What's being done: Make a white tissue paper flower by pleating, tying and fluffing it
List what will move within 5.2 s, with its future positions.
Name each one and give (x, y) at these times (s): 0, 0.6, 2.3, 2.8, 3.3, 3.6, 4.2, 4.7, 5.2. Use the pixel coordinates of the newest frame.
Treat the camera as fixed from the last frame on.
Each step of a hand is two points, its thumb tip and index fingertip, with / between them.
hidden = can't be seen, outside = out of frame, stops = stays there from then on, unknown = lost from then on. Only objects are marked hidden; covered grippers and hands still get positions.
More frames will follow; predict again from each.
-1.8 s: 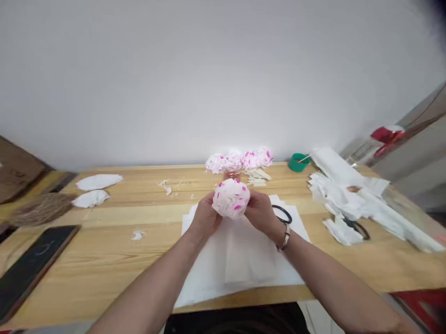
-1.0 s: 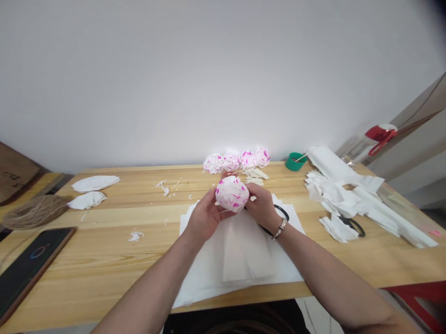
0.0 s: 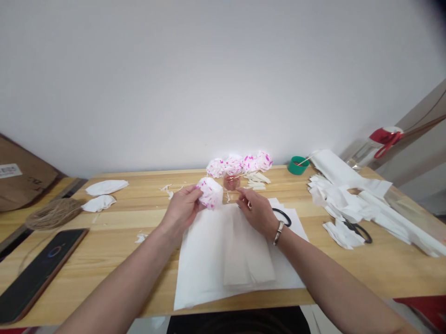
white paper flower with pink spots: (210, 193) (186, 176) hidden (205, 167) stops
large black scissors: (279, 217) (279, 217) (279, 217) (279, 217) (279, 217) (279, 217) (263, 220) (279, 222) (284, 226)
folded white tissue sheet: (249, 252) (249, 252) (249, 252) (249, 252) (249, 252) (249, 252) (249, 252) (249, 252) (241, 247)
left hand: (209, 190)/(208, 189) (182, 175)/(181, 172) unknown
right hand: (240, 201)/(235, 191) (215, 165)/(213, 162) (234, 159)/(230, 160) (231, 253)/(232, 260) (231, 246)/(228, 251) (245, 235)/(245, 240) (269, 222)/(271, 220) (285, 231)/(282, 224) (247, 247)/(253, 244)

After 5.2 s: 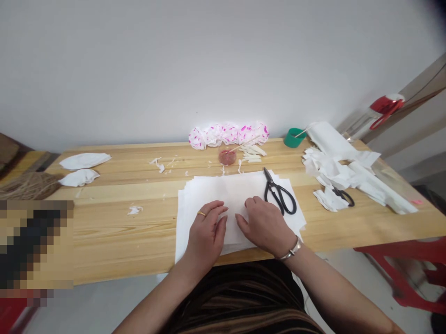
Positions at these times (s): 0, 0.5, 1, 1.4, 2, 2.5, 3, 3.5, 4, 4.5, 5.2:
folded white tissue sheet: (237, 212) (247, 207) (258, 207) (254, 207) (253, 207) (254, 207) (254, 208) (264, 204) (259, 208) (222, 223) (219, 216)
left hand: (222, 217)/(228, 209) (223, 220)/(226, 208) (229, 226)/(231, 213) (227, 216)/(229, 206) (245, 203)/(233, 183) unknown
right hand: (242, 212)/(248, 210) (268, 198)/(270, 203) (290, 198)/(289, 201) (282, 194)/(285, 187) (270, 178)/(273, 178) (273, 179)/(275, 184) (274, 179)/(276, 183) (290, 177)/(291, 184) (283, 173)/(289, 186) (237, 187)/(245, 197) (239, 189)/(241, 194)

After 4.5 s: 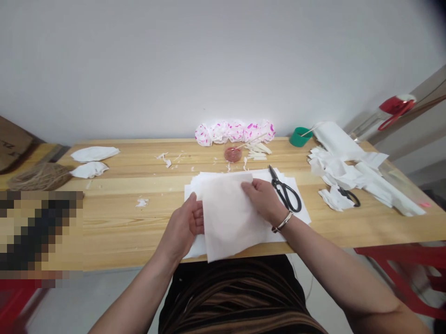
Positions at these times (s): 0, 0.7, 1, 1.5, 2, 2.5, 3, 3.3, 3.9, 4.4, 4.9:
folded white tissue sheet: (230, 215) (226, 211) (226, 212) (226, 211) (227, 210) (226, 209) (242, 198) (260, 185) (302, 193) (296, 198) (291, 198)
left hand: (203, 195)/(215, 206) (203, 205)/(202, 210) (203, 203)/(201, 209) (203, 204)/(201, 210) (204, 204)/(201, 211) (204, 205)/(200, 213) (191, 174)/(204, 168) (191, 162)/(219, 172) (272, 185)/(269, 170) (227, 182)/(222, 168) (227, 167)/(221, 155)
right hand: (242, 183)/(251, 194) (244, 186)/(246, 191) (242, 184)/(244, 187) (238, 182)/(243, 188) (238, 182)/(245, 182) (231, 186)/(239, 187) (257, 174)/(245, 173) (262, 166)/(256, 164) (301, 159)/(286, 172) (286, 167)/(280, 176) (281, 174)/(273, 178)

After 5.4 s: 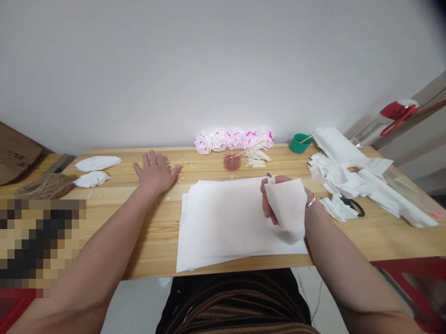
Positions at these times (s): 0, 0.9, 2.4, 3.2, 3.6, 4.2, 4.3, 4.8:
folded white tissue sheet: (287, 210) (250, 213) (247, 200) (240, 202) (241, 204) stops
right hand: (275, 187)/(265, 193) (242, 191)/(238, 193) (246, 192)/(245, 192) (250, 177)/(246, 178) (255, 169)/(254, 163) (238, 173)/(237, 172) (238, 172)/(237, 172) (240, 171)/(238, 176)

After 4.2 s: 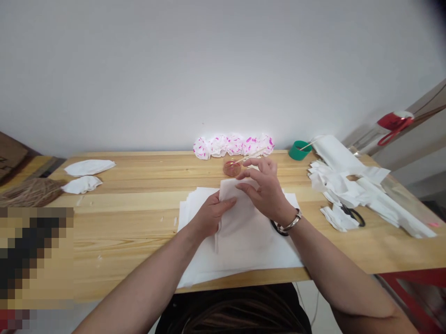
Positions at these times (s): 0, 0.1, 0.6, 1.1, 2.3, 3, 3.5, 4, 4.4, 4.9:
folded white tissue sheet: (240, 217) (240, 218) (241, 218) (242, 218) (242, 205) (240, 204) (230, 194) (218, 190) (220, 194) (221, 201)
left hand: (238, 199)/(241, 193) (238, 198)/(241, 193) (240, 200)/(241, 195) (241, 203)/(243, 197) (224, 187)/(232, 183) (222, 185)/(229, 180) (212, 180)/(218, 177) (221, 183)/(227, 174) (221, 181)/(229, 173) (225, 186)/(236, 176)
right hand: (240, 182)/(239, 180) (240, 181)/(239, 181) (242, 180)/(239, 185) (241, 179)/(240, 184) (257, 173)/(277, 183) (250, 183)/(252, 189) (246, 196)/(243, 192) (228, 210)/(223, 194) (226, 203)/(221, 191) (226, 201)/(217, 193)

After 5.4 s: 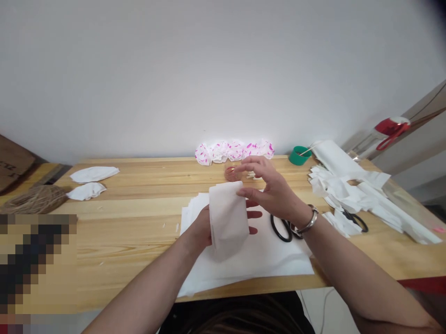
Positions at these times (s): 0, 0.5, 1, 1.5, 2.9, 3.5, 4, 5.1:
folded white tissue sheet: (229, 216) (230, 226) (233, 227) (233, 227) (239, 229) (240, 229) (236, 214) (238, 206)
left hand: (234, 196)/(248, 192) (241, 203)/(253, 197) (241, 207)/(254, 200) (240, 207)/(254, 200) (229, 193)/(254, 200) (229, 194)/(255, 203) (230, 192)/(236, 185) (240, 202)/(247, 203)
right hand: (241, 188)/(235, 172) (235, 197)/(238, 191) (243, 191)/(245, 193) (242, 192)/(248, 194) (243, 190)/(245, 192) (242, 188)/(246, 191) (238, 192)/(236, 185) (239, 183)/(242, 193)

